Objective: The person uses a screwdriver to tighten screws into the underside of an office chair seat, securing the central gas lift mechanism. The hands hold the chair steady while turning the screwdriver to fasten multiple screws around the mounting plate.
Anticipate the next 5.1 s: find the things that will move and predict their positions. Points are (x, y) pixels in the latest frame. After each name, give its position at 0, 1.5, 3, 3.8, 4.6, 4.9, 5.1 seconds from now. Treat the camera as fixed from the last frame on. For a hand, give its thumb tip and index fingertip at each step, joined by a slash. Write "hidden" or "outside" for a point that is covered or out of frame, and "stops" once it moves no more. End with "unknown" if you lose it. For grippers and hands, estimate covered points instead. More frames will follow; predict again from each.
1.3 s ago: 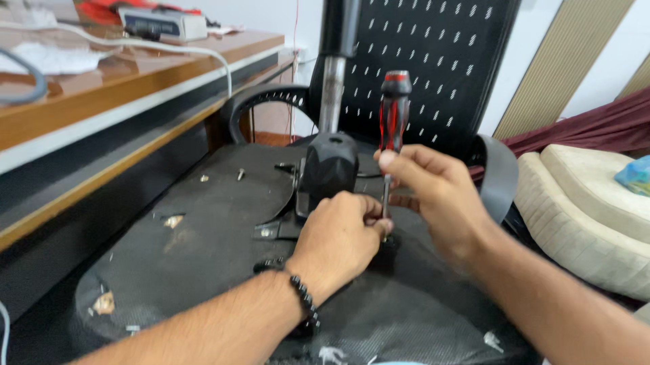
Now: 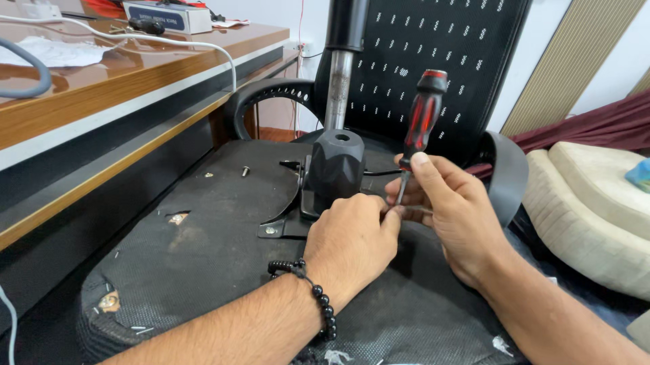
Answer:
red and black screwdriver: (418, 132) (437, 134) (433, 133) (418, 128) (434, 133) (429, 133) (435, 130)
left hand: (399, 212)/(384, 232) (405, 217)/(394, 232) (403, 225)/(393, 238) (396, 218)/(388, 225) (399, 226)/(388, 226) stops
right hand: (421, 163)/(403, 170) (409, 160)/(424, 163) (411, 161)/(418, 173) (411, 159)/(415, 161) (412, 160)/(425, 162) (430, 156)/(408, 160) (418, 159)/(418, 162)

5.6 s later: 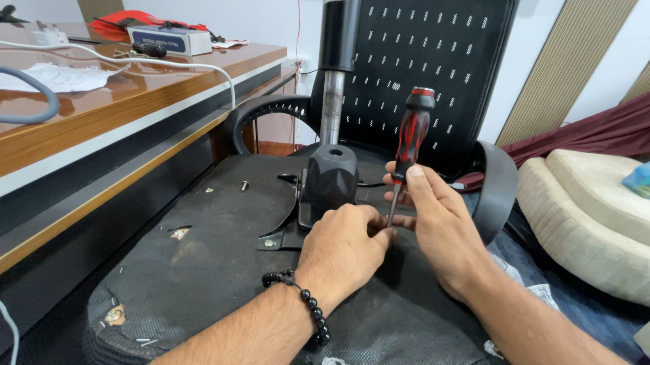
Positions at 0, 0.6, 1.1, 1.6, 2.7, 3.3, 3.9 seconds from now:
red and black screwdriver: (410, 143) (416, 143) (417, 143) (455, 161) (425, 146) (429, 147) (437, 152)
left hand: (393, 234)/(381, 237) (399, 233)/(387, 241) (396, 230)/(387, 236) (401, 237)/(394, 237) (396, 236)/(386, 238) (388, 248)/(382, 243) (388, 245)/(385, 234)
right hand: (415, 169)/(389, 173) (405, 169)/(403, 171) (408, 171)/(407, 175) (406, 174)/(418, 182) (397, 169)/(412, 186) (422, 176)/(416, 169) (413, 183)/(410, 169)

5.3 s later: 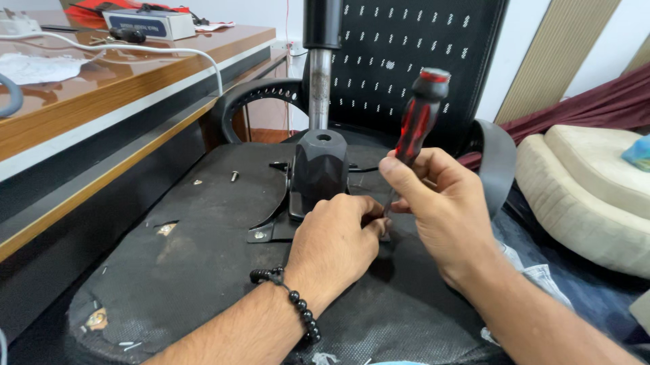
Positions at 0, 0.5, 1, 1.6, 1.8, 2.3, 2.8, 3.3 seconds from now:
red and black screwdriver: (415, 129) (401, 127) (408, 125) (390, 124) (389, 125) (389, 125) (384, 126) (399, 125)
right hand: (390, 165)/(395, 172) (386, 159)/(392, 167) (378, 157)/(397, 169) (379, 159)/(378, 170) (379, 155)/(378, 160) (378, 157)/(389, 161) (380, 157)/(380, 160) (383, 159)/(391, 160)

